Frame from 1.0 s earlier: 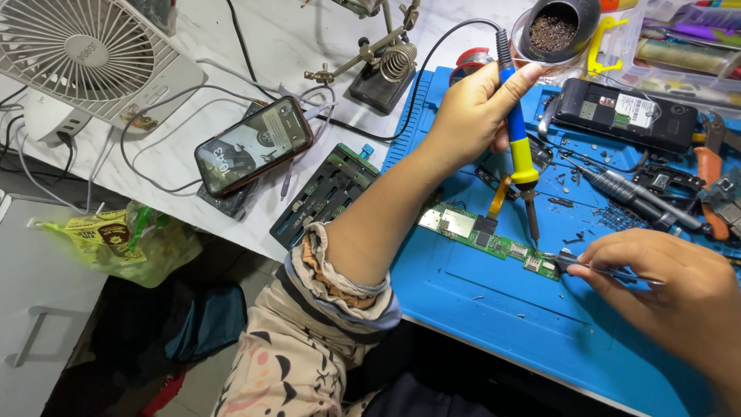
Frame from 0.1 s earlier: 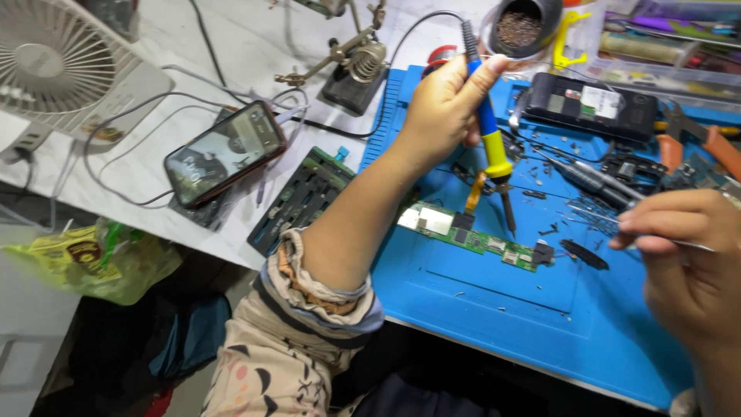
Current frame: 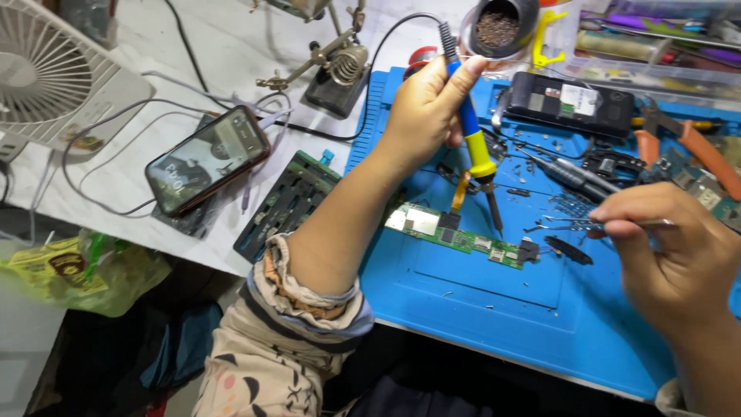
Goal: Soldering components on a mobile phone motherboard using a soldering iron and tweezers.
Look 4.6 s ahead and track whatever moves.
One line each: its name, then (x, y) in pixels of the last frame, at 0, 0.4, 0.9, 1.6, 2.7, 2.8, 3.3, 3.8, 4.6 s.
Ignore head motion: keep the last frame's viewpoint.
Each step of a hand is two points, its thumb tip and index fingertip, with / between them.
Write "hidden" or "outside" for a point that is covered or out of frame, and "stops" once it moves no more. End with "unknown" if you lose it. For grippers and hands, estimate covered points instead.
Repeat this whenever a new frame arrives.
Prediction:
metal tweezers: (608, 222) (581, 229) (558, 233) stops
left hand: (479, 67)/(460, 99) (481, 67)/(452, 100) (484, 72)/(460, 101) (487, 78)/(476, 100) (482, 71)/(453, 103) (481, 71)/(454, 103) (480, 71)/(449, 104) (483, 75)/(457, 104) (484, 75)/(457, 105)
right hand: (614, 217)/(602, 217) (583, 231)/(580, 227) (561, 239)/(558, 232) (551, 246)/(552, 237) (557, 238)/(559, 236) stops

